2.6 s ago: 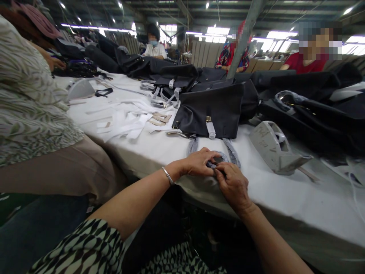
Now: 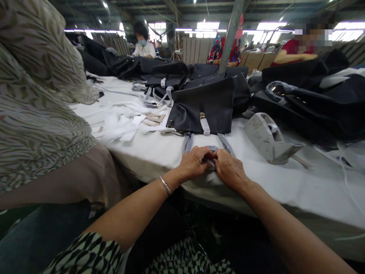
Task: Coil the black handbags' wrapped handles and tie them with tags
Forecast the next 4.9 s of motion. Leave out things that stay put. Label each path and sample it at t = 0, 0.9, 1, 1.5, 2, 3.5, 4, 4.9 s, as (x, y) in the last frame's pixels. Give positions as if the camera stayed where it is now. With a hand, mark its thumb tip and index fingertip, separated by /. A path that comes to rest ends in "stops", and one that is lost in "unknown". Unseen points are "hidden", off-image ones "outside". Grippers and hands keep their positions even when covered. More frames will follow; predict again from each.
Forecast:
left hand: (211, 166)/(212, 158) (210, 163)/(211, 162) (210, 163)/(211, 162) (210, 161)/(211, 160) (209, 160)/(210, 162) (209, 168)/(213, 170) stops
right hand: (215, 160)/(214, 159) (216, 163)/(213, 162) (216, 163)/(214, 161) (215, 162)/(214, 160) (216, 162)/(213, 160) (216, 170)/(210, 165) (299, 130)/(295, 136) (311, 135)/(313, 141)

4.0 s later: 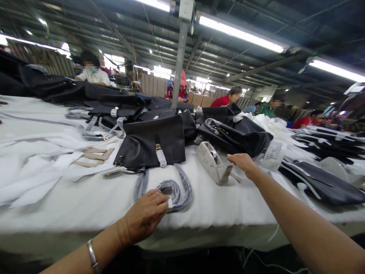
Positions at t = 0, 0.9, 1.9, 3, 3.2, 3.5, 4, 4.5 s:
piece of clear tape: hidden (233, 160) (228, 176) (167, 204) stops
left hand: (163, 210)/(171, 211) (164, 211)/(169, 211) (165, 212)/(167, 211) (164, 213)/(167, 209) (164, 213)/(167, 209) (164, 212)/(166, 202) (165, 210)/(167, 196) (166, 210)/(171, 195)
right hand: (227, 155)/(226, 160) (233, 159)/(235, 163) (227, 178)/(230, 182) (166, 206)/(167, 211) (167, 203)/(168, 212) stops

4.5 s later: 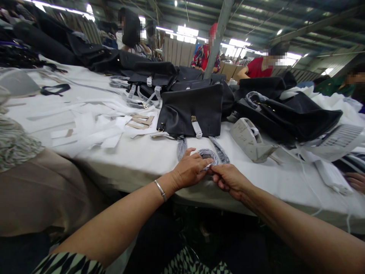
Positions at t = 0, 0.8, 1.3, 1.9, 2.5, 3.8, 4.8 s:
piece of clear tape: (208, 167) (209, 170) (211, 172) (218, 173) (215, 172) (209, 174) (211, 169)
left hand: (208, 172)/(213, 161) (207, 174)/(209, 166) (208, 172)/(208, 170) (208, 171)/(210, 168) (207, 170)/(210, 167) (201, 165)/(208, 163) (204, 166)/(209, 161)
right hand: (210, 167)/(209, 172) (212, 173)/(213, 177) (216, 174)/(215, 177) (224, 183)/(222, 174) (218, 172)/(220, 177) (210, 182)/(216, 184) (214, 166)/(216, 171)

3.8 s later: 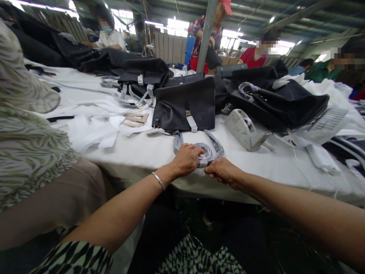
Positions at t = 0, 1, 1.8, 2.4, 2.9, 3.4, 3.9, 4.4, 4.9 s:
piece of clear tape: (204, 165) (205, 160) (222, 161) (204, 153) (244, 129) (315, 248) (324, 257) (320, 266) (240, 213)
left hand: (196, 157)/(203, 155) (199, 158)/(204, 153) (199, 159)/(203, 155) (199, 159)/(200, 160) (200, 159)/(202, 160) (200, 159)/(199, 157) (200, 158)/(200, 156) (204, 159)/(203, 157) (224, 200)/(222, 198)
right hand: (205, 172)/(211, 174) (208, 157)/(210, 161) (228, 159)/(226, 160) (205, 151)/(207, 155) (244, 129)/(248, 135) (319, 247)/(314, 251) (326, 258)/(320, 268) (330, 262)/(315, 267) (258, 210)/(243, 215)

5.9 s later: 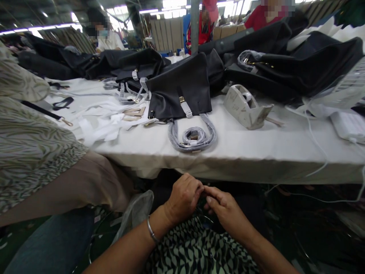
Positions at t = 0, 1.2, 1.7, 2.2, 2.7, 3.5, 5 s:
piece of clear tape: (204, 187) (241, 204) (272, 206) hidden hidden outside outside
left hand: (201, 188)/(201, 193) (242, 205)/(234, 206) (261, 201)/(255, 211) (270, 216)/(260, 225) (289, 237)/(277, 240) (361, 271)/(359, 273) outside
right hand: (206, 197)/(196, 191) (253, 210)/(250, 195) (281, 207)/(273, 211) (305, 245)/(305, 251) (344, 267)/(327, 251) outside/(356, 273) outside

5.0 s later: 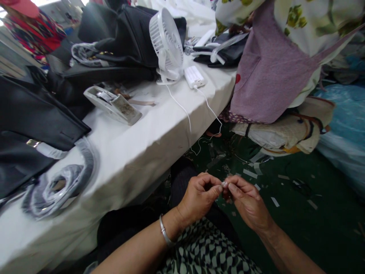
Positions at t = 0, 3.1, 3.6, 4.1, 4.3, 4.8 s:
coiled plastic-wrapped handbag strap: (62, 185) (62, 185) (62, 185) (61, 186) (72, 181) (72, 181)

